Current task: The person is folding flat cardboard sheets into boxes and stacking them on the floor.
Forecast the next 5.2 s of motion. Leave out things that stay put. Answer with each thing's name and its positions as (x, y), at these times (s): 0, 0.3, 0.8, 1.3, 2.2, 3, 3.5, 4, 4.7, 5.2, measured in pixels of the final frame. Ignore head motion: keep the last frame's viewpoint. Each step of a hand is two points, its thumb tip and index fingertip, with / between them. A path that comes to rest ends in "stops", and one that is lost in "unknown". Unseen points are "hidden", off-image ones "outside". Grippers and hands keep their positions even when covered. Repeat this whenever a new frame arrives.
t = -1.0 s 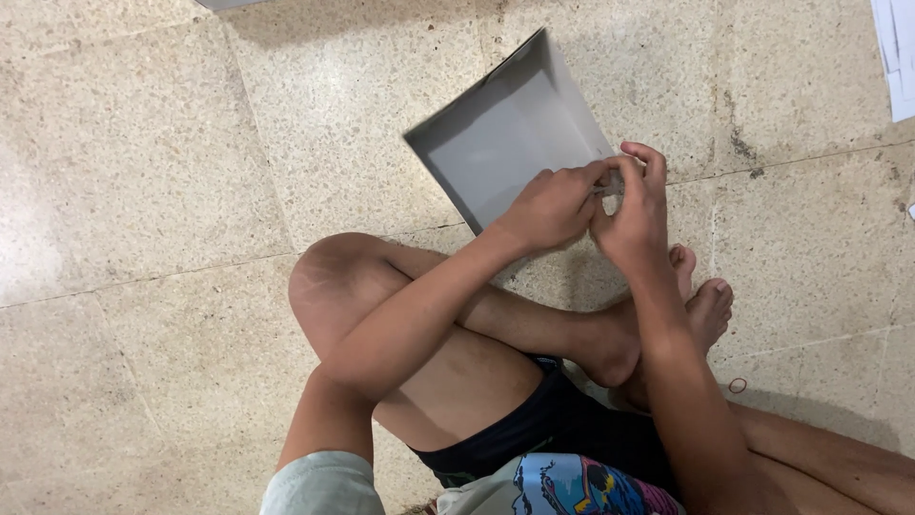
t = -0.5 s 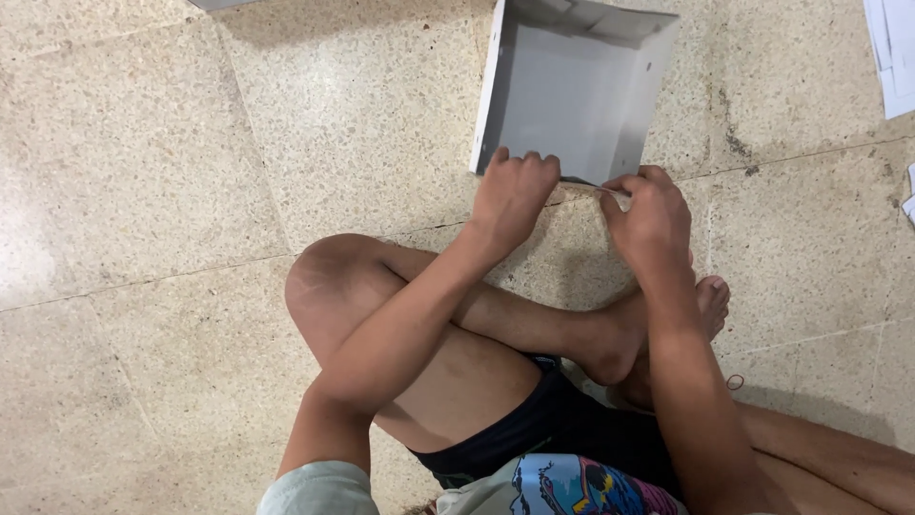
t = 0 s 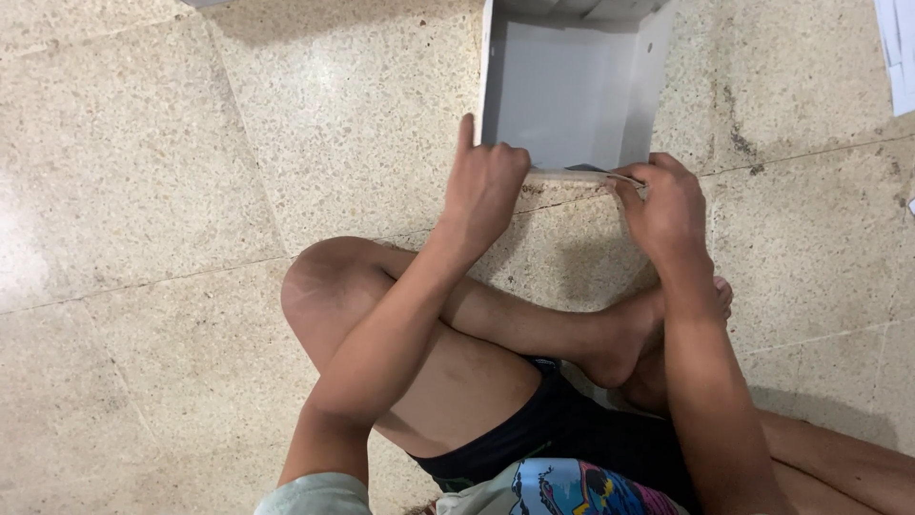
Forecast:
open white cardboard box: (569, 89) (566, 93) (586, 120) (575, 101) (499, 97) (521, 105) (539, 85) (521, 104) (530, 83) (492, 99)
left hand: (497, 182)/(508, 175) (493, 186)/(501, 181) (512, 211)/(522, 138) (518, 180)/(517, 117) (459, 166)/(414, 156) (478, 175)/(475, 146) (438, 179)/(447, 209) (489, 176)/(448, 148) (486, 173)/(418, 146) (474, 184)/(429, 158)
right hand: (619, 180)/(615, 176) (611, 178)/(613, 180) (628, 221)/(697, 155) (605, 186)/(626, 185) (617, 189)/(616, 194) (565, 167)/(579, 132) (618, 181)/(645, 143) (577, 194)/(645, 133) (592, 183)/(643, 132) (602, 187)/(655, 136)

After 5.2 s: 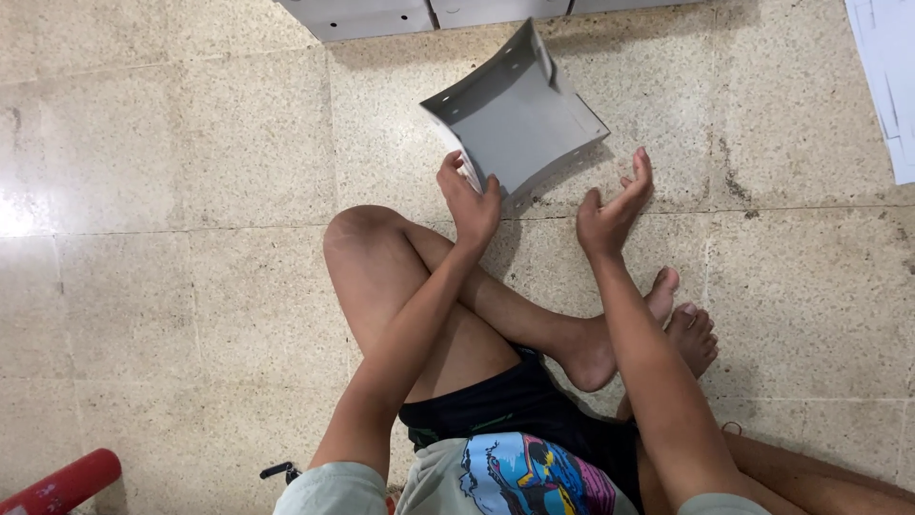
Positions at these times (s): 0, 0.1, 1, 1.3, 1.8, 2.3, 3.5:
open white cardboard box: (515, 117) (544, 127) (517, 106) (442, 99) (402, 93) (400, 108) (400, 108)
left hand: (490, 178)/(458, 152) (495, 174)/(474, 141) (490, 168)/(483, 166) (476, 173)/(466, 150) (454, 166)/(447, 169) (519, 184)/(516, 136) (589, 253)/(630, 236)
right hand: (598, 198)/(639, 155) (585, 198)/(631, 146) (566, 193)/(575, 162) (560, 194)/(574, 158) (598, 179)/(632, 145) (597, 175)/(654, 132) (778, 215)/(792, 171)

